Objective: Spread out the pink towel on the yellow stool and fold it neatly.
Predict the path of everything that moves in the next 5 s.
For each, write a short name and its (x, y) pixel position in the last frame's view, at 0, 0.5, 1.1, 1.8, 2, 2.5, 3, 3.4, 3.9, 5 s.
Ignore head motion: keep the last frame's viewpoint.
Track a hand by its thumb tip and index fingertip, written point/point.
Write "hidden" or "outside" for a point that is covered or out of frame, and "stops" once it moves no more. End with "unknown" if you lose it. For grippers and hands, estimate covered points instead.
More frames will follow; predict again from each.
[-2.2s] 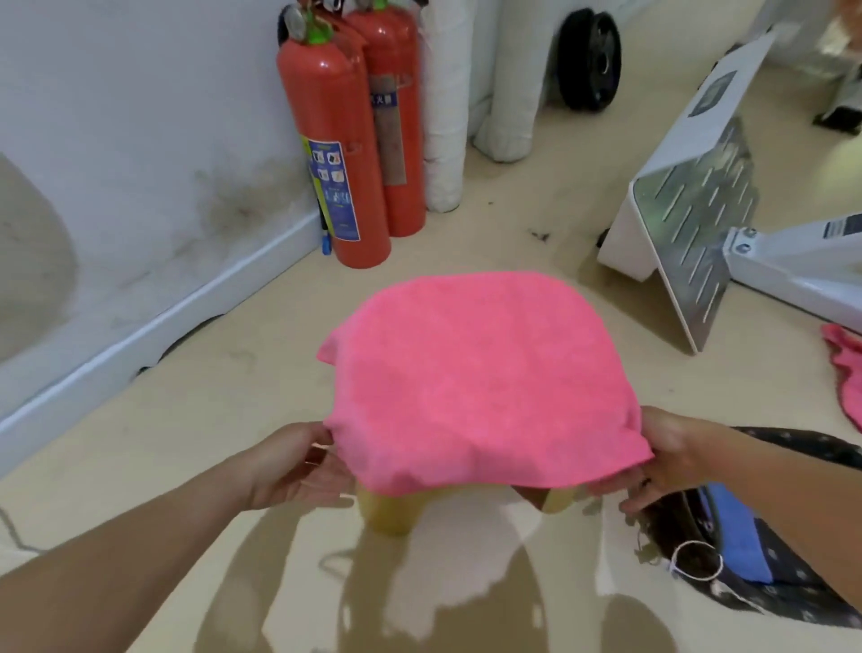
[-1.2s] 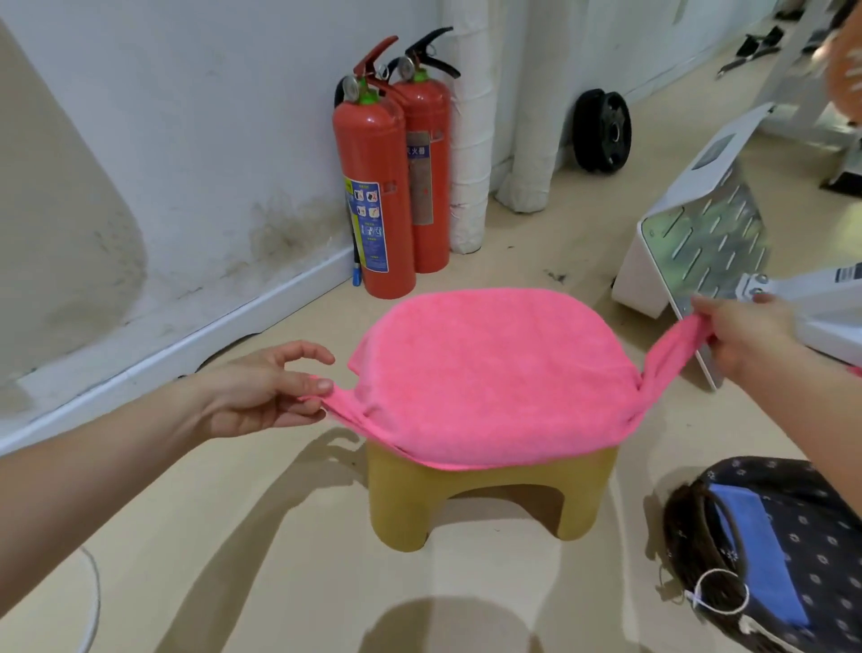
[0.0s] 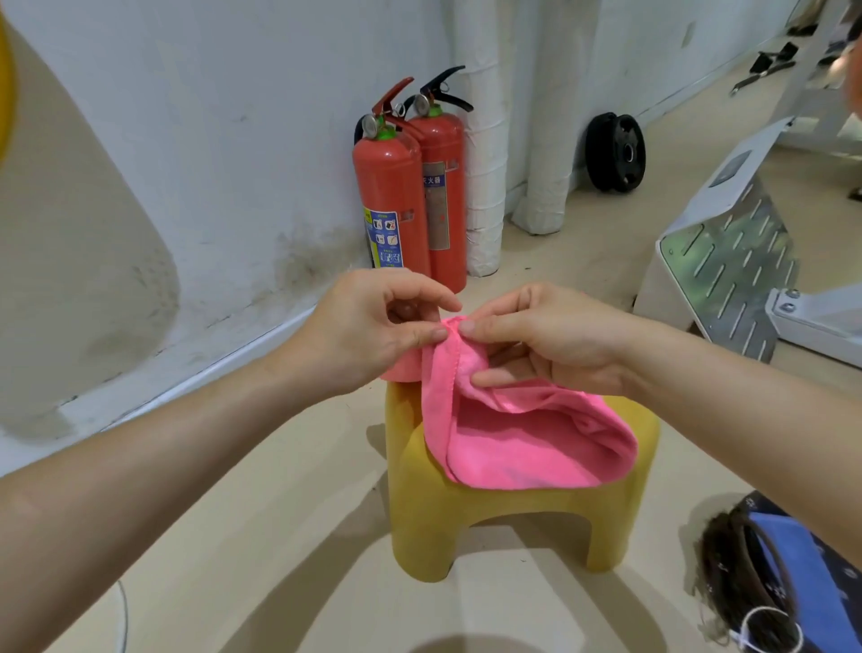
pink towel: (519, 420) (513, 411) (515, 412) (517, 407) (521, 404) (484, 306) (430, 238) (433, 250) (452, 286) (530, 376)
left hand: (446, 332)/(461, 310) (445, 322)/(460, 318) (452, 318)/(458, 291) (448, 298)/(459, 294) (460, 308)/(465, 285) (416, 161)/(421, 160) (286, 93)/(293, 81) (278, 132)/(286, 125) (304, 166)/(318, 165) (410, 438)/(411, 438)
right hand: (456, 338)/(441, 344) (464, 323)/(452, 329) (457, 319)/(444, 319) (450, 308)/(441, 318) (448, 299)/(445, 314) (492, 291)/(490, 289) (639, 198)/(620, 199) (599, 178)/(604, 172) (653, 203)/(661, 214) (677, 400)/(683, 393)

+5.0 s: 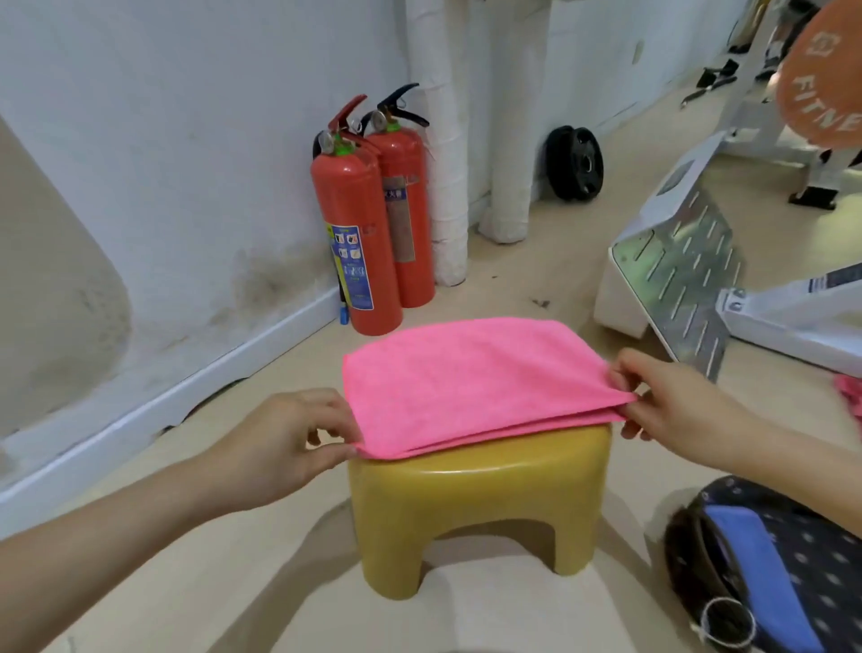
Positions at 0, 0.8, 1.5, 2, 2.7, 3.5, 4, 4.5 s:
pink towel: (482, 384) (480, 415) (475, 417) (477, 421) (473, 408) (478, 409) stops
left hand: (363, 453)/(364, 452) (321, 519)/(343, 525) (330, 359)/(341, 368) (366, 327)/(362, 305) (354, 311)/(367, 283) (467, 278)/(471, 263) (459, 273)/(461, 260) (456, 268)/(468, 257)
right hand: (625, 399)/(628, 393) (605, 483)/(641, 501) (560, 315)/(563, 337) (541, 309)/(536, 299) (530, 284)/(536, 273) (456, 268)/(457, 267) (456, 260)/(467, 256) (457, 291)/(467, 259)

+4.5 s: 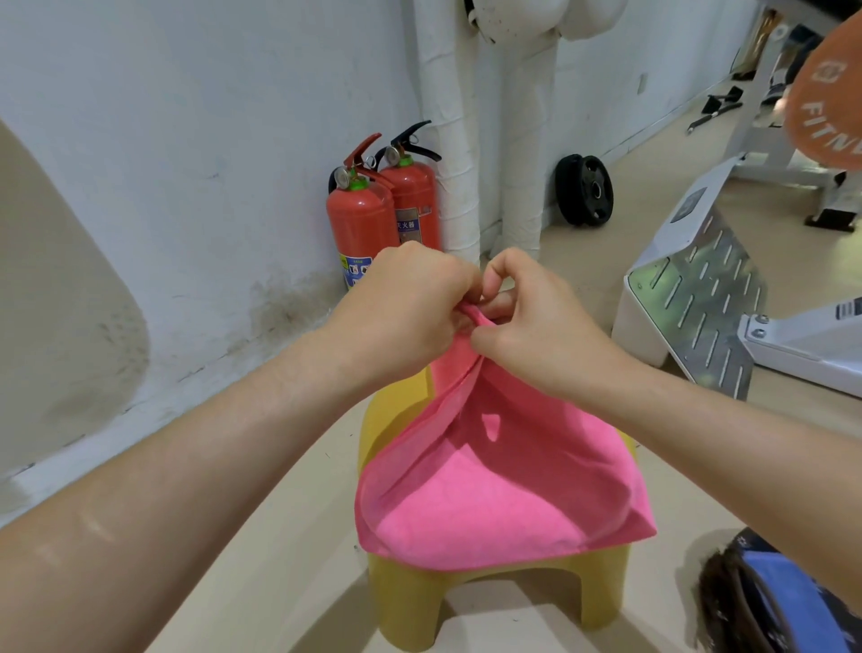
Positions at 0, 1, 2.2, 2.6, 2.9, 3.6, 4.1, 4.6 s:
pink towel: (498, 460) (468, 370) (509, 397) (516, 418) (496, 411) (478, 424) (491, 424) (488, 426)
left hand: (474, 309)/(486, 297) (437, 250)/(381, 275) (367, 321)/(379, 338) (422, 401)/(390, 365) (378, 392)/(395, 383) (420, 429)/(393, 379) (393, 420)/(368, 427) (322, 474)/(385, 445)
right hand: (475, 331)/(486, 301) (531, 252)/(545, 217) (597, 381)/(587, 373) (592, 353)/(587, 343) (573, 341)/(580, 317) (525, 390)/(537, 344) (579, 397)/(600, 392) (573, 399)/(579, 388)

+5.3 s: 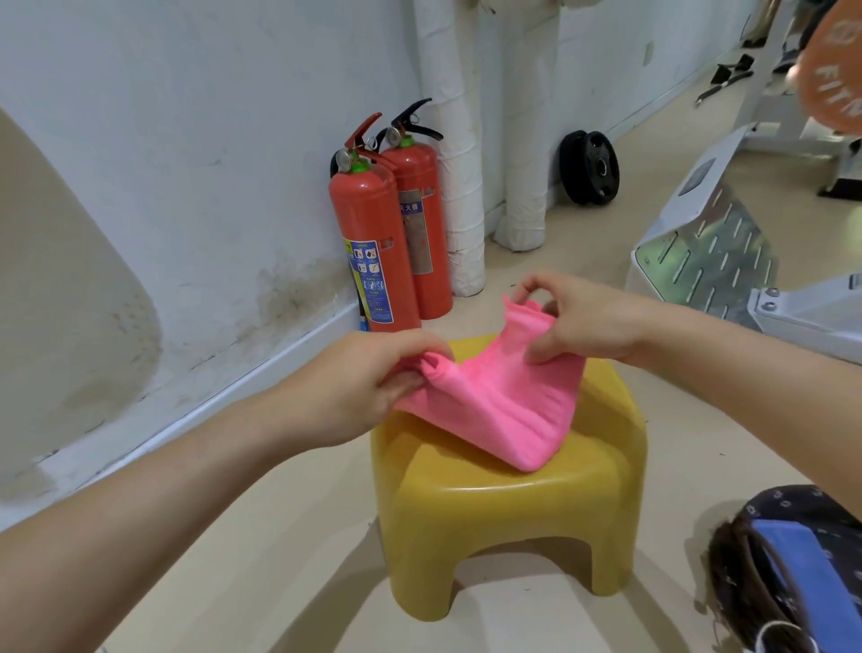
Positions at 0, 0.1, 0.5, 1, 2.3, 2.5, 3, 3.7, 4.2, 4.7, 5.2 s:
pink towel: (509, 397) (491, 390) (469, 388) (452, 371) (455, 410) (482, 383) (495, 407) (484, 389) (484, 385) (482, 403) (465, 387)
left hand: (426, 376)/(451, 366) (452, 362)/(467, 354) (442, 337)/(434, 325) (423, 285)/(412, 292) (455, 330)/(448, 308) (532, 459)/(529, 387) (477, 439)/(513, 398) (456, 380)/(450, 377) (455, 358)/(439, 361) (463, 382)/(433, 383) (448, 356)/(435, 337)
right hand: (526, 362)/(508, 310) (482, 365)/(456, 302) (453, 367)/(427, 284) (429, 259)/(424, 279) (477, 392)/(478, 381) (507, 393)/(506, 377) (526, 374)/(548, 344) (506, 377)/(521, 387) (509, 367)/(519, 361) (516, 367)/(484, 368) (504, 392)/(490, 389)

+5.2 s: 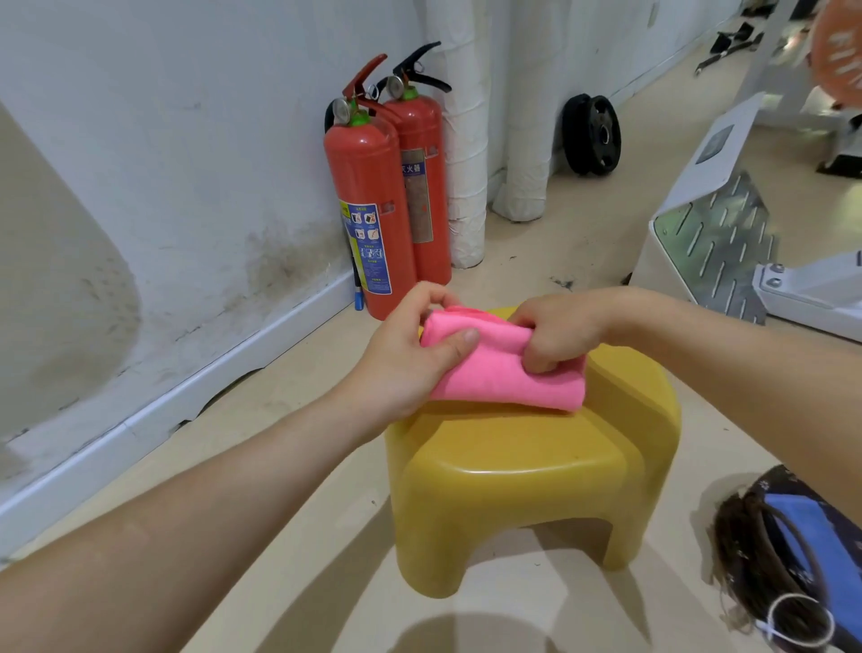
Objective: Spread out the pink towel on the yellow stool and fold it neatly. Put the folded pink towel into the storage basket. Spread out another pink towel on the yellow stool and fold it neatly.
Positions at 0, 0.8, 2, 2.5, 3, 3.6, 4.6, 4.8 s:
pink towel: (498, 364) (758, 418) (857, 567) outside outside outside stops
left hand: (478, 329)/(462, 308) (789, 285)/(757, 301) (844, 618)/(837, 532) outside outside outside outside outside
right hand: (534, 368)/(518, 365) (715, 366)/(671, 371) outside outside outside outside outside outside

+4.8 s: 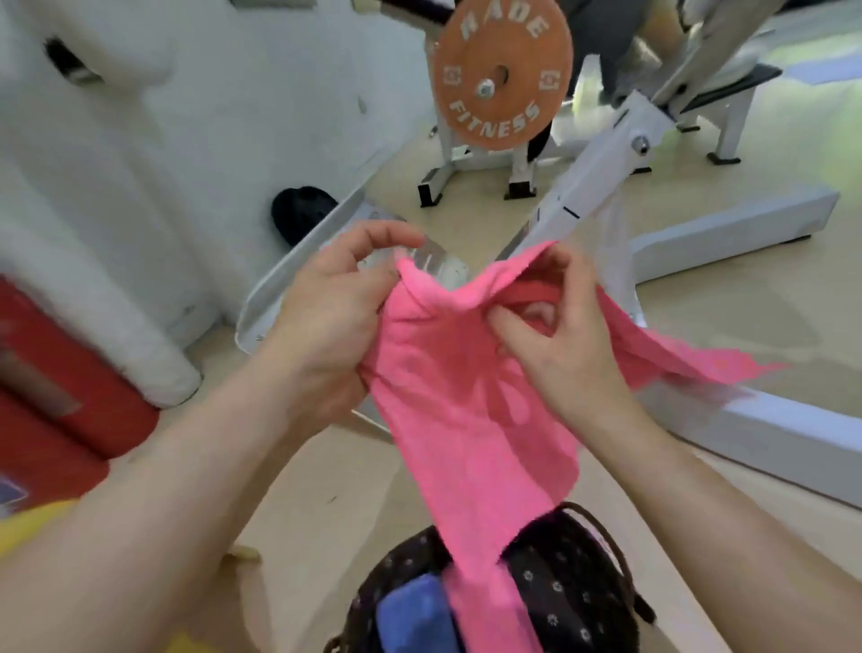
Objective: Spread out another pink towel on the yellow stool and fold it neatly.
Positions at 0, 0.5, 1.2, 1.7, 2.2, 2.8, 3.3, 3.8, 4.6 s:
pink towel: (485, 390) outside outside outside outside outside outside (51, 647) outside
right hand: (483, 311)/(520, 262) outside outside (50, 544)/(81, 526) (22, 520)/(141, 473) (36, 587)/(40, 562) outside outside outside

